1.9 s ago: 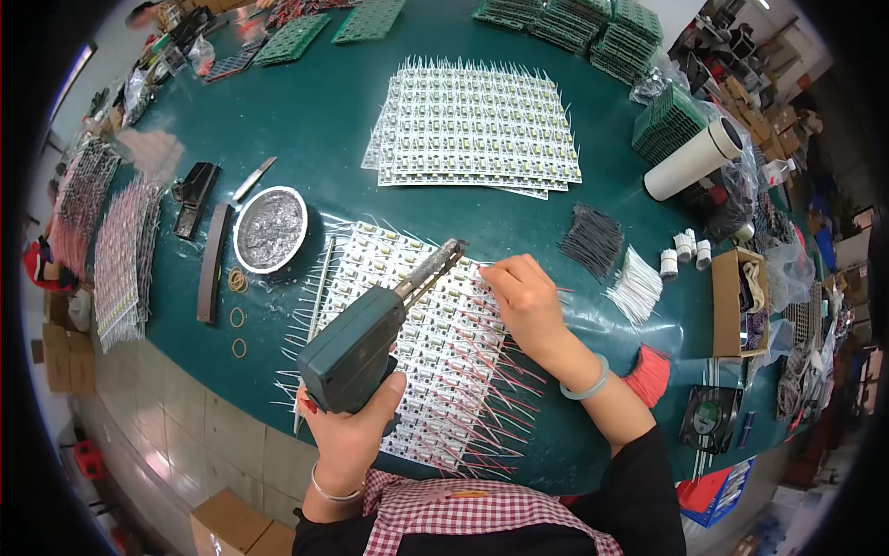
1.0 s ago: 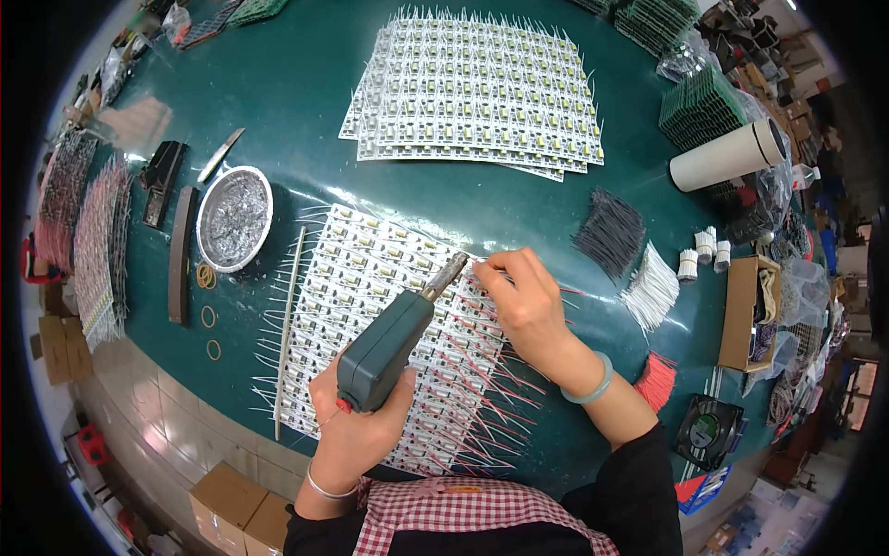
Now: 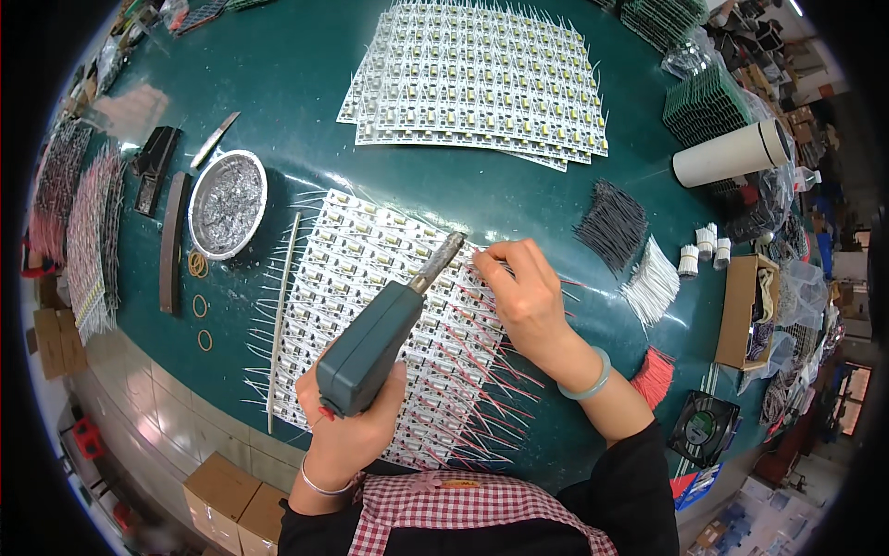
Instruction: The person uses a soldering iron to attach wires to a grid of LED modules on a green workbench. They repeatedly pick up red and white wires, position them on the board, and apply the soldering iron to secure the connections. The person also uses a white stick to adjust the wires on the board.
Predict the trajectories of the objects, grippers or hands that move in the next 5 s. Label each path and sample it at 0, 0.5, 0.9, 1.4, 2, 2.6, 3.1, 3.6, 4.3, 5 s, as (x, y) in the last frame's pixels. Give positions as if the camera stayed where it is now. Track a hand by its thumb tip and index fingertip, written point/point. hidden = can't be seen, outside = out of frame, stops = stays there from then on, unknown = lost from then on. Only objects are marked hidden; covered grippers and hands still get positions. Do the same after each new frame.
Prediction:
dark green soldering gun: (376, 339) (366, 349) (374, 355) (382, 356) (374, 362) (363, 375) (374, 374) (379, 375) (355, 382) (372, 388)
small bunch of red and white wires: (475, 252) (484, 254) (468, 269) (469, 270) (469, 270) (464, 288) (463, 288) (462, 287) (484, 293) (455, 302)
left hand: (401, 364)/(385, 353) (395, 374)/(376, 361) (394, 382)/(379, 360) (395, 380)/(384, 361) (393, 385)/(382, 369) (384, 399)/(366, 374) (389, 398)/(376, 379) (390, 397)/(378, 387) (377, 408)/(361, 388) (384, 411)/(372, 397)
right hand: (494, 280)/(484, 257) (499, 285)/(490, 262) (489, 299)/(476, 274) (486, 299)/(476, 275) (486, 299)/(477, 277) (484, 315)/(475, 293) (481, 315)/(470, 293) (480, 313)/(471, 295) (498, 316)/(490, 296) (473, 327)/(463, 309)

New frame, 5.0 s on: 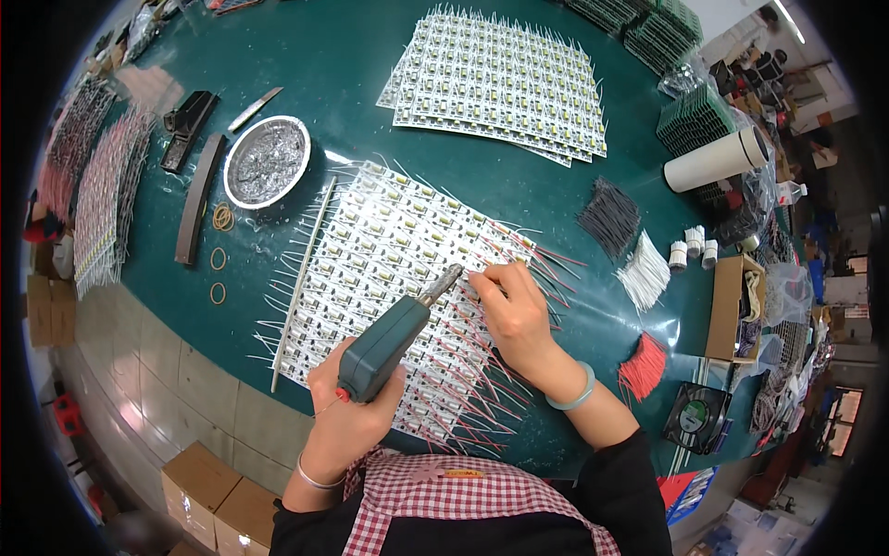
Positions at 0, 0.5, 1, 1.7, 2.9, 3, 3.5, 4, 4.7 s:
dark green soldering gun: (388, 343) (391, 344) (368, 349) (376, 362) (374, 364) (375, 365) (383, 362) (365, 367) (368, 380)
small bunch of red and white wires: (469, 272) (468, 273) (473, 277) (462, 290) (463, 289) (462, 290) (463, 289) (461, 289) (454, 307)
left hand: (397, 367)/(387, 353) (399, 367)/(388, 360) (390, 372)/(377, 360) (390, 386)/(378, 368) (390, 387)/(379, 368) (389, 387)/(379, 369) (392, 384)/(382, 371) (387, 392)/(375, 379) (381, 401)/(370, 383)
right hand: (484, 299)/(477, 278) (484, 299)/(477, 279) (488, 300)/(481, 278) (478, 315)/(470, 295) (477, 313)/(470, 297) (478, 311)/(469, 296) (477, 310)/(469, 295) (476, 311)/(469, 295) (474, 328)/(461, 313)

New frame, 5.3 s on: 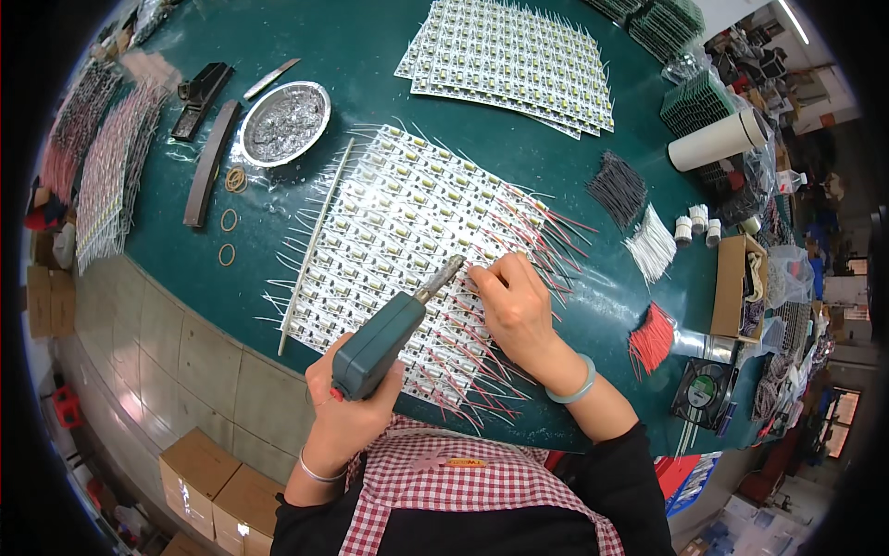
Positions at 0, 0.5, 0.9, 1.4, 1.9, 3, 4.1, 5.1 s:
dark green soldering gun: (383, 341) (366, 345) (375, 356) (380, 358) (370, 362) (372, 373) (373, 373) (354, 382)
small bunch of red and white wires: (469, 267) (469, 277) (461, 285) (462, 284) (462, 282) (455, 300) (456, 297) (448, 315)
left hand: (395, 362)/(385, 346) (387, 368)/(375, 350) (388, 378)/(377, 360) (389, 378)/(378, 372) (384, 383)/(376, 366) (379, 394)/(372, 386) (382, 394)/(375, 382) (369, 403)/(359, 385)
right hand: (488, 290)/(477, 275) (487, 294)/(478, 279) (479, 304)/(470, 292) (479, 304)/(470, 290) (479, 305)/(470, 291) (474, 316)/(462, 307) (475, 313)/(463, 305) (466, 326)/(459, 320)

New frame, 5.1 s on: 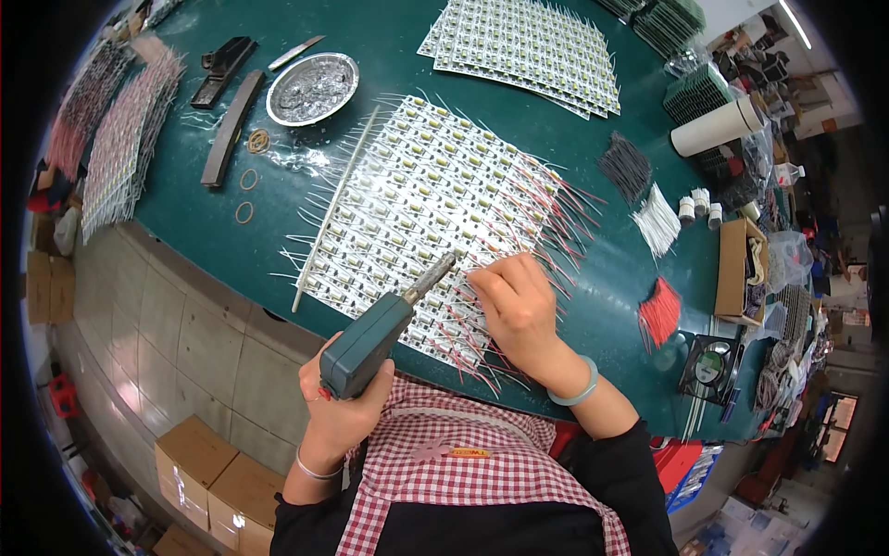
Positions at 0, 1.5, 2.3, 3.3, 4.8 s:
dark green soldering gun: (371, 341) (373, 346) (300, 319) (215, 274) (210, 320)
left hand: (385, 364)/(376, 343) (385, 366)/(375, 351) (334, 345)/(303, 328) (247, 295)/(233, 277) (248, 334)/(228, 310)
right hand: (485, 287)/(478, 279) (477, 288)/(474, 281) (479, 288)/(478, 284) (636, 232)/(642, 227) (646, 244)/(644, 243)

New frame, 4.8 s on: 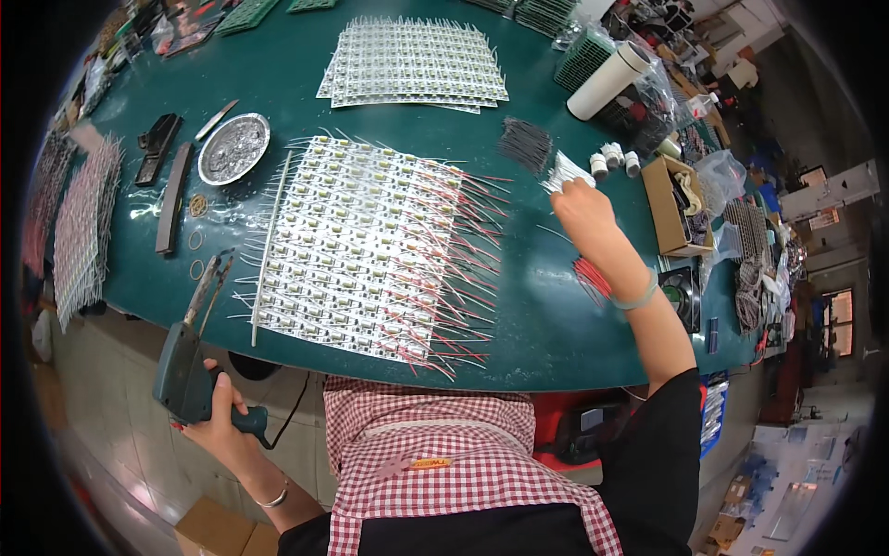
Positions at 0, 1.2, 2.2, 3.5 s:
dark green soldering gun: (185, 368) (264, 374) (329, 382) (350, 363)
small bunch of red and white wires: hidden (403, 275) (395, 293) (407, 294)
left hand: (220, 375)/(199, 357) (299, 400)/(272, 361) (348, 397)/(336, 384) (369, 392)/(352, 373)
right hand: (566, 210)/(565, 210) (420, 289)/(409, 281) (418, 314)/(402, 296) (429, 302)/(410, 291)

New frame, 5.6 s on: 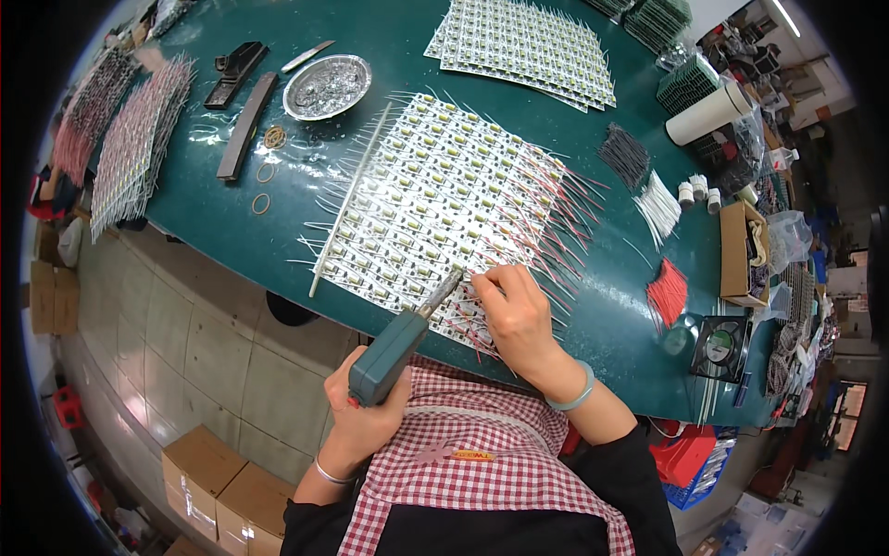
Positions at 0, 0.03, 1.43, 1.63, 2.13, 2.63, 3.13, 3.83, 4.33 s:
dark green soldering gun: (393, 352) (393, 352) (281, 220) (294, 256) (314, 276) (324, 303) (333, 346) (376, 369) (385, 374)
left hand: (404, 370)/(394, 364) (405, 370)/(395, 364) (319, 244)/(304, 228) (330, 276)/(318, 265) (346, 299)/(341, 294) (359, 325)/(351, 310) (369, 377)/(343, 333) (394, 386)/(385, 372) (394, 388)/(388, 380)
right hand: (486, 297)/(479, 278) (486, 297)/(479, 278) (489, 295)/(481, 280) (506, 288)/(499, 275) (620, 268)/(617, 264) (619, 272)/(618, 268) (494, 298)/(483, 286) (483, 312)/(473, 292) (481, 314)/(471, 294)

